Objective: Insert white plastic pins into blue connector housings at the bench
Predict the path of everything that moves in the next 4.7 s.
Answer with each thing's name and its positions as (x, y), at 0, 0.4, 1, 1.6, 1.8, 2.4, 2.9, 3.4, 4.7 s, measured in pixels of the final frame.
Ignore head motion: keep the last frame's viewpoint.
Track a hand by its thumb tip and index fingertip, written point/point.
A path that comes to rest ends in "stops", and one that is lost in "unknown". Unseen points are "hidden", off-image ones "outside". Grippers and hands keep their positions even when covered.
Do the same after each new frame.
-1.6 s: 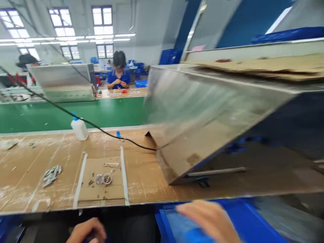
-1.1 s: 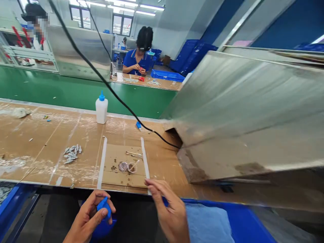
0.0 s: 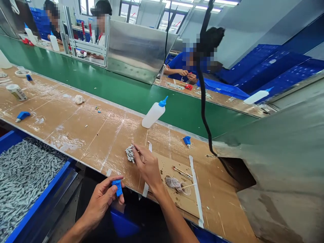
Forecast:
blue connector housing: (117, 188) (137, 199) (149, 204) (153, 207) (152, 209) (153, 212) (153, 213) (150, 219) (145, 215)
white plastic pin: (133, 146) (157, 195) (172, 219) (170, 222) (168, 222) (168, 222) (168, 226) (167, 232) (163, 229)
left hand: (118, 184)/(123, 176) (139, 207)/(138, 192) (155, 212)/(151, 198) (159, 217)/(152, 202) (158, 221)/(152, 203) (157, 224)/(155, 207) (155, 217)/(157, 209) (153, 220)/(155, 219) (143, 202)/(137, 215)
right hand: (134, 151)/(130, 145) (157, 199)/(154, 191) (177, 226)/(176, 218) (173, 229)/(174, 223) (172, 231)/(172, 224) (171, 229)/(168, 223) (168, 231)/(169, 223) (166, 234)/(166, 228) (167, 239)/(167, 234)

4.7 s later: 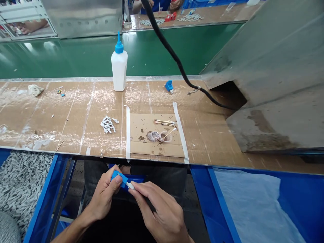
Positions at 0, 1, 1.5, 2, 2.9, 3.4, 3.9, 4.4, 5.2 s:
blue connector housing: (119, 179) (120, 180) (119, 181) (120, 182) (127, 192) (126, 177) (126, 164) (126, 162) (127, 160)
white plastic pin: (130, 186) (133, 188) (130, 191) (131, 191) (138, 196) (176, 155) (160, 136) (161, 132) (142, 162)
left hand: (115, 169)/(114, 181) (121, 187)/(120, 179) (116, 179)/(119, 183) (120, 186)/(122, 175) (128, 199)/(130, 189) unknown
right hand: (136, 192)/(132, 189) (136, 194)/(132, 190) (133, 196)/(130, 193) (133, 193)/(129, 192) (141, 200)/(136, 197) (182, 163)/(177, 157) (166, 139)/(164, 141) (167, 135)/(162, 136) (150, 165)/(142, 161)

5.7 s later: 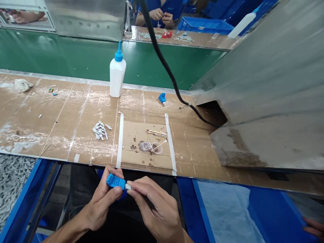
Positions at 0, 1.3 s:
blue connector housing: (116, 182) (134, 189)
white plastic pin: (128, 187) (152, 195)
left hand: (118, 184)/(121, 182) (140, 191)/(137, 182)
right hand: (132, 192)/(127, 189) outside/(233, 232)

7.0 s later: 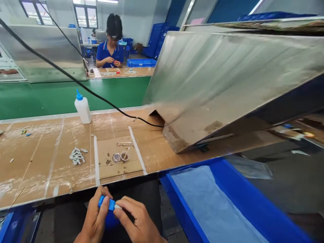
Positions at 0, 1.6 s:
blue connector housing: (107, 203) (108, 118)
left hand: (108, 195)/(111, 204) (110, 119)/(107, 116)
right hand: (113, 211)/(112, 219) (178, 142)/(174, 151)

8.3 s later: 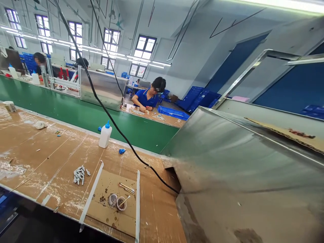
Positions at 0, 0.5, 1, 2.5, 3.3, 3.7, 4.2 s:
blue connector housing: hidden hidden outside (75, 219) (86, 218) (86, 219) (77, 215)
white plastic pin: hidden hidden hidden (120, 205) (114, 195) stops

